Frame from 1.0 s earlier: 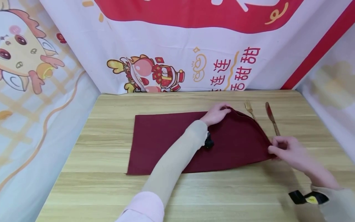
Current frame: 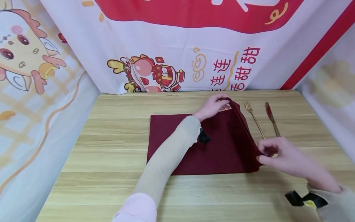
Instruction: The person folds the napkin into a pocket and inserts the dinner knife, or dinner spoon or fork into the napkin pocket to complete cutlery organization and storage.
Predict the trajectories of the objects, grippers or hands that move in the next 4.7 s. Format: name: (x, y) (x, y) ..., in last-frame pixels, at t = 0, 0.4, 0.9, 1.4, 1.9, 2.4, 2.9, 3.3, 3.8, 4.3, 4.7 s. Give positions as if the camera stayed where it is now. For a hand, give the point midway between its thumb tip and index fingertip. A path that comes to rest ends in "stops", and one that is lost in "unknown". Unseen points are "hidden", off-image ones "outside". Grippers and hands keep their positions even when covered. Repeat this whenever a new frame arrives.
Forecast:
burgundy cloth napkin: (211, 145) (206, 143) (199, 140) (189, 138) (184, 135) (182, 132) (180, 133) (179, 135) (179, 139) (179, 134) (180, 142)
left hand: (227, 100) (218, 97) (204, 95) (185, 97) (167, 99) (160, 106) (154, 109) (150, 113) stops
right hand: (257, 157) (240, 160) (218, 160) (196, 162) (178, 160) (165, 160) (157, 159) (155, 162) (150, 168) (154, 154) (190, 112)

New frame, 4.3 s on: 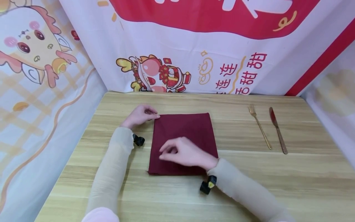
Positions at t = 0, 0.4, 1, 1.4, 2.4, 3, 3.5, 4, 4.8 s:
burgundy cloth napkin: (184, 134) (184, 143) (185, 146) (195, 147) (199, 131) stops
left hand: (156, 114) (156, 114) (160, 117) (165, 118) (172, 101) (171, 110) (171, 123) (171, 149) (169, 153)
right hand: (159, 153) (196, 113) (205, 120) (215, 121) (221, 106) (222, 114) (223, 124) (223, 146) (225, 158)

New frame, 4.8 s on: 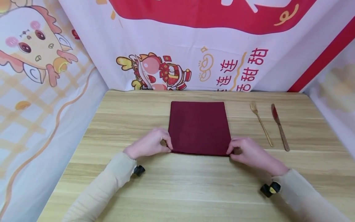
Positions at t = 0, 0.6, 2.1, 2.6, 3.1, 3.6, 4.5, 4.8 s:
left hand: (169, 150) (169, 153) (172, 98) (173, 104) (174, 104) (173, 102) (168, 110) (168, 115)
right hand: (225, 155) (227, 157) (229, 152) (229, 153) (230, 154) (230, 153) (238, 142) (240, 136)

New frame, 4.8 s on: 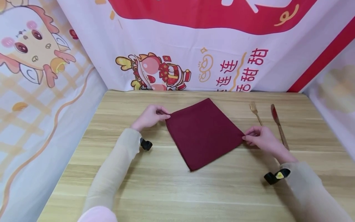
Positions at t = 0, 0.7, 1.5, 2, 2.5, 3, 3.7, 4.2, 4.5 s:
burgundy cloth napkin: (202, 131) (206, 132) (206, 130) (202, 129) (198, 127) stops
left hand: (167, 115) (167, 128) (167, 142) (168, 150) (166, 150) (163, 149) (167, 131) (188, 127) (200, 129)
right hand: (240, 137) (241, 124) (234, 110) (227, 105) (221, 101) (219, 101) (222, 100) (229, 104) (232, 115)

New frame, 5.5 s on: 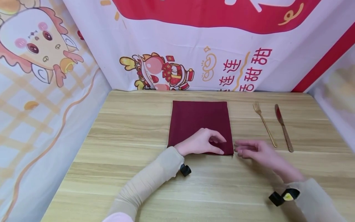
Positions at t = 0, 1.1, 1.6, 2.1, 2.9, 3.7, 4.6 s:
burgundy cloth napkin: (200, 125) (200, 125) (200, 125) (201, 127) (205, 133) (205, 132) (203, 130)
left hand: (221, 146) (224, 150) (223, 147) (222, 146) (213, 129) (195, 114) (179, 97)
right hand: (234, 146) (227, 148) (226, 147) (229, 150) (232, 147) (232, 143) (232, 150)

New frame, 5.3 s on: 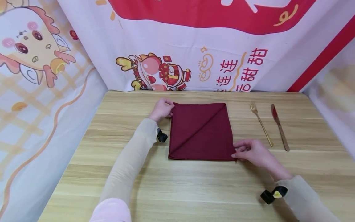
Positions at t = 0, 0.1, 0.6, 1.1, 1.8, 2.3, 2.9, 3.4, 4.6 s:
left hand: (171, 105) (171, 106) (170, 106) (164, 107) (166, 132) (168, 149) (168, 155) (166, 156) (165, 157)
right hand: (230, 150) (230, 150) (230, 150) (231, 134) (226, 120) (225, 109) (223, 101) (220, 104) (223, 102)

